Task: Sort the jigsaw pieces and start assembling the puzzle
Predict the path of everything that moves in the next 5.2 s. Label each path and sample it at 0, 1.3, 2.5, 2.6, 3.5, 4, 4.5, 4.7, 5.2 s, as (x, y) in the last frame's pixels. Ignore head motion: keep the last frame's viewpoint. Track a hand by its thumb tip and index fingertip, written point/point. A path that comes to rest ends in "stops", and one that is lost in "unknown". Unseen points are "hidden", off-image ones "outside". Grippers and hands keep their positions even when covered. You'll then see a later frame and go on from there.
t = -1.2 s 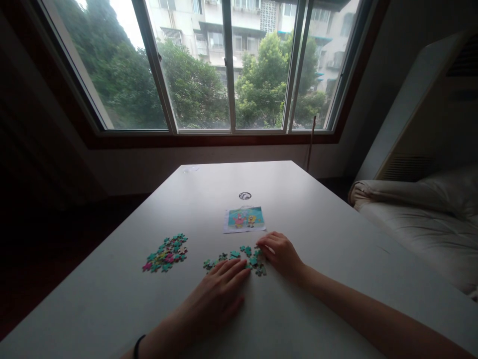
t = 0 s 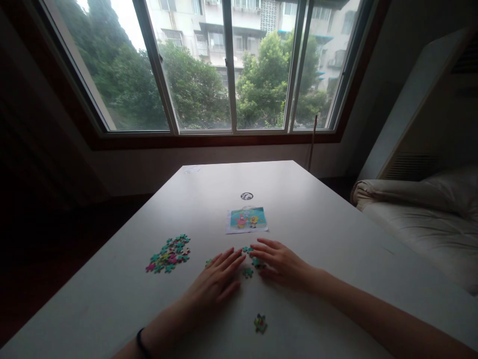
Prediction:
green and blue edge jigsaw piece: hidden hidden hidden hidden (267, 254) (267, 254) (267, 253) (261, 262) (259, 268)
left hand: (237, 282)/(247, 257) (270, 349)/(278, 352) (228, 268)/(225, 274) (225, 264)/(225, 269) (236, 280)/(245, 280) (240, 287)/(249, 284) (258, 328)/(274, 320) (259, 325)/(271, 321) (261, 332)/(271, 330)
right hand: (260, 270)/(249, 255) (258, 280)/(246, 262) (263, 259)/(260, 261) (264, 258)/(260, 261) (271, 246)/(260, 239) (277, 245)/(263, 240) (270, 255)/(262, 245) (266, 262)/(258, 262) (266, 268)/(257, 270)

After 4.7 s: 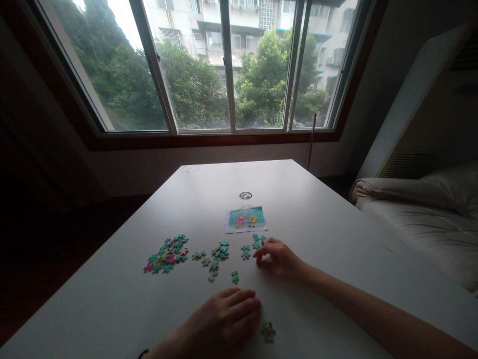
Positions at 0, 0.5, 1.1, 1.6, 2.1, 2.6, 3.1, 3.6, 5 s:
yellow-green edge jigsaw piece: (268, 332) (268, 332) (267, 326) (267, 325) (267, 325) (259, 308) stops
left hand: (256, 326)/(268, 322) (259, 333)/(269, 331) (262, 344)/(266, 342) (261, 341)/(270, 339) (262, 342)/(270, 340) (255, 323)/(262, 320) (258, 330)/(264, 326) stops
right hand: (264, 262)/(256, 262) (264, 268)/(255, 270) (266, 254)/(261, 254) (270, 275)/(256, 262) (274, 242)/(269, 240) (276, 239)/(272, 238) (272, 271)/(259, 272) (267, 272)/(255, 268) (268, 271)/(256, 260)

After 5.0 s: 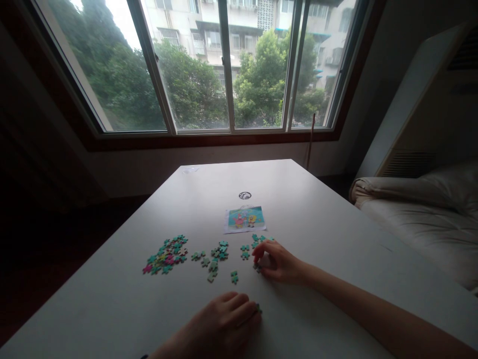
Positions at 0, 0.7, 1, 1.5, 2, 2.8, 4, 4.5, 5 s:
green and blue edge jigsaw piece: (257, 267) (259, 268) (258, 268) (258, 267) (260, 268) (262, 269) (267, 275) (259, 287) (259, 289)
left hand: (258, 331)/(263, 326) (256, 328)/(263, 325) (254, 326)/(261, 323) (246, 326)/(244, 336) (248, 331)/(245, 339) (245, 322)/(238, 338) (249, 324)/(243, 336) (245, 308)/(260, 298) (245, 308)/(259, 299)
right hand: (267, 271)/(255, 259) (260, 274)/(257, 269) (259, 275)/(258, 267) (257, 273)/(257, 268) (261, 272)/(260, 266) (267, 278)/(260, 265) (271, 289)/(265, 277) (265, 287)/(261, 284) (262, 286)/(258, 284)

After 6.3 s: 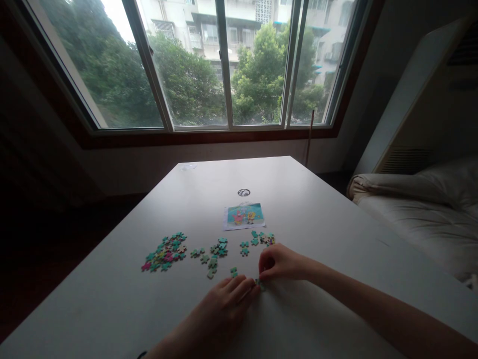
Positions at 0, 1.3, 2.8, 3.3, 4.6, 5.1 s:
green and blue edge jigsaw piece: (259, 284) (256, 273) stops
left hand: (242, 303)/(262, 291) (238, 299)/(258, 285) (241, 307)/(259, 301) (239, 307)/(259, 298) (240, 307)/(258, 299) (235, 304)/(259, 291)
right hand: (262, 279)/(260, 278) (256, 261)/(265, 267) (271, 269)/(262, 247) (269, 268)/(263, 242) (271, 278)/(257, 263) (272, 273)/(260, 260)

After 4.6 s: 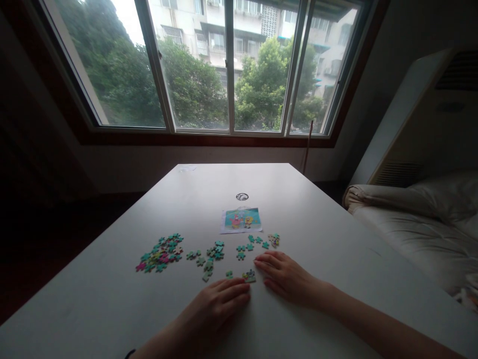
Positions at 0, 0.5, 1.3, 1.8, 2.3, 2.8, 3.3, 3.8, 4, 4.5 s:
yellow-green edge jigsaw piece: (246, 277) hidden hidden hidden (244, 295) stops
green and blue edge jigsaw piece: (252, 276) (251, 276) (251, 292) stops
teal jigsaw piece: hidden hidden hidden hidden hidden (249, 247) (259, 250) stops
left hand: (236, 310)/(254, 302) (231, 307)/(255, 294) (233, 302)/(253, 296) (239, 307)/(256, 303) (239, 308)/(246, 317) (215, 273)/(217, 282) (212, 271)/(225, 258) (211, 272)/(225, 258) (212, 272)/(225, 260) (212, 271)/(225, 263)
right hand: (267, 282)/(254, 266) (269, 277)/(257, 264) (276, 285)/(266, 286) (280, 290)/(266, 292) (281, 274)/(270, 275) (283, 250)/(274, 245) (278, 264)/(266, 261) (274, 263)/(262, 262) (276, 263)/(261, 256) (275, 269)/(262, 268)

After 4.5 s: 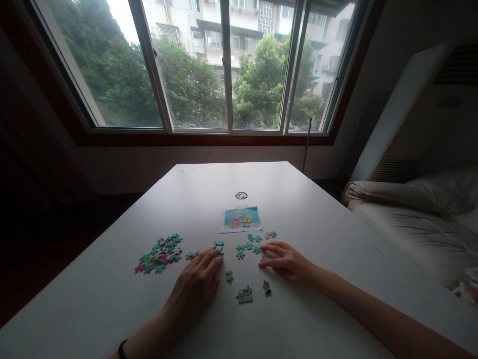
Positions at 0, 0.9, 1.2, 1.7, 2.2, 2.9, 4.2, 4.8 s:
dark teal jigsaw piece: (218, 256) (218, 256) (218, 256) (218, 256) (218, 256) (220, 255) (229, 257) (229, 257)
left hand: (212, 272)/(224, 263) (211, 271)/(224, 259) (211, 271)/(224, 260) (212, 272)/(224, 260) (192, 254)/(195, 243) (216, 267)/(222, 252) (215, 253)/(217, 246) (216, 251)/(220, 240)
right hand: (275, 268)/(261, 267) (275, 244)/(274, 245) (278, 236)/(273, 229) (282, 237)/(275, 235) (273, 243)/(269, 244) (278, 240)/(273, 239) (279, 241)/(275, 243) (279, 241)/(276, 243)

